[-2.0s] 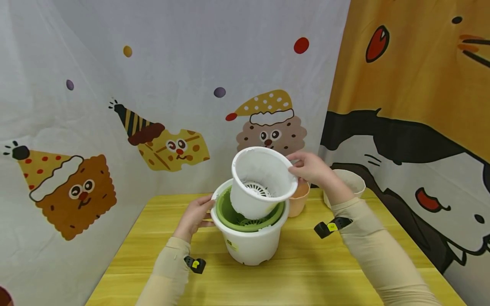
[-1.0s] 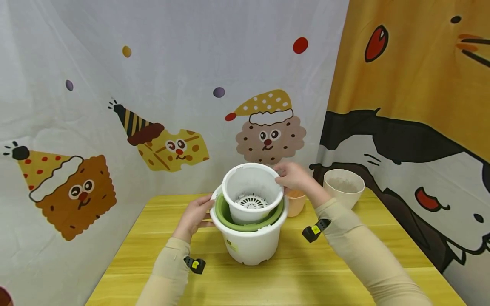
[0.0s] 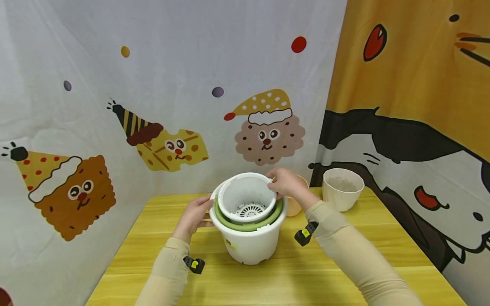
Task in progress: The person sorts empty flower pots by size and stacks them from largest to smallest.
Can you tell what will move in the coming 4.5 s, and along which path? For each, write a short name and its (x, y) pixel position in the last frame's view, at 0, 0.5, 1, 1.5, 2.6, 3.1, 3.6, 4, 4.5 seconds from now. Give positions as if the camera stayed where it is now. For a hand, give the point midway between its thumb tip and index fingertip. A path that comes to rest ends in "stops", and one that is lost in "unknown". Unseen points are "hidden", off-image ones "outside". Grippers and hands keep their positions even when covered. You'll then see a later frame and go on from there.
right hand: (269, 183) (268, 183) (267, 183) (267, 183) (268, 181) (274, 179) (289, 177) (299, 181) (308, 188)

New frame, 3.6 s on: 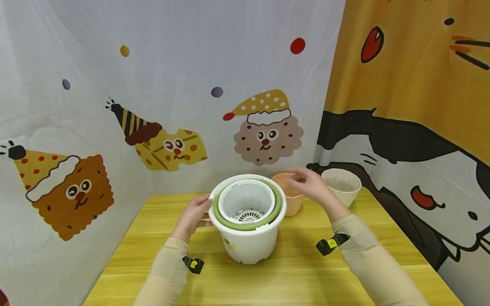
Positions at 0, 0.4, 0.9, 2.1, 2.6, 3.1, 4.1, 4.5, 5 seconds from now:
right hand: (287, 177) (297, 181) (307, 188) (331, 190) (334, 186) (336, 187) (333, 189) (333, 192) (335, 195)

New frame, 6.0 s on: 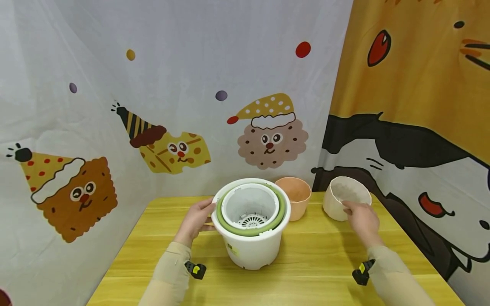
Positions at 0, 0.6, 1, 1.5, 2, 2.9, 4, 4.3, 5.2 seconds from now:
cream ribbed flower pot: (346, 198) (344, 203) (341, 200) (338, 194) (337, 186) (325, 169) (304, 160) (295, 161) (277, 166)
right hand: (347, 207) (350, 207) (353, 204) (356, 197) (360, 191) (350, 175) (330, 166) (322, 168) (303, 175)

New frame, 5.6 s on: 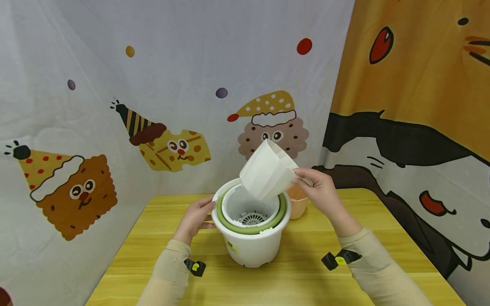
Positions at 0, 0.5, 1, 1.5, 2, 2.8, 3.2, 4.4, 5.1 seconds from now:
cream ribbed flower pot: (269, 171) (259, 180) (256, 192) (253, 196) (253, 199) (252, 200) (251, 203) stops
right hand: (293, 179) (281, 189) (275, 199) (270, 206) (267, 210) (265, 214) (265, 216) (268, 204) (277, 194)

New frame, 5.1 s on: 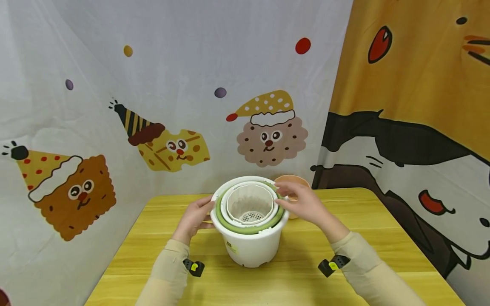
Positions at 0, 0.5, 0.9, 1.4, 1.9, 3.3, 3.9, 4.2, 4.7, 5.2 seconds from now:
right hand: (276, 193) (289, 193) (296, 193) (307, 190) (305, 191) (290, 202) (292, 204) (293, 204) (296, 206) (300, 205)

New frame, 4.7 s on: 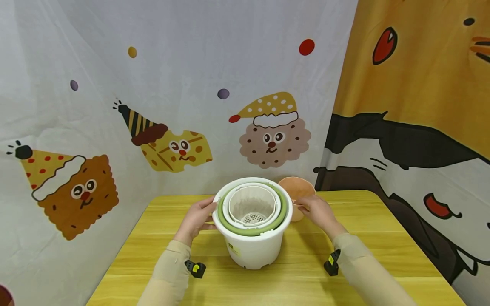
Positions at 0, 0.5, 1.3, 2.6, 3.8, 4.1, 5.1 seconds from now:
peach flower pot: (296, 198) (300, 198) (306, 200) (314, 170) (287, 158) (285, 160) (261, 183)
right hand: (299, 208) (303, 207) (313, 205) (329, 181) (306, 173) (303, 175) (280, 196)

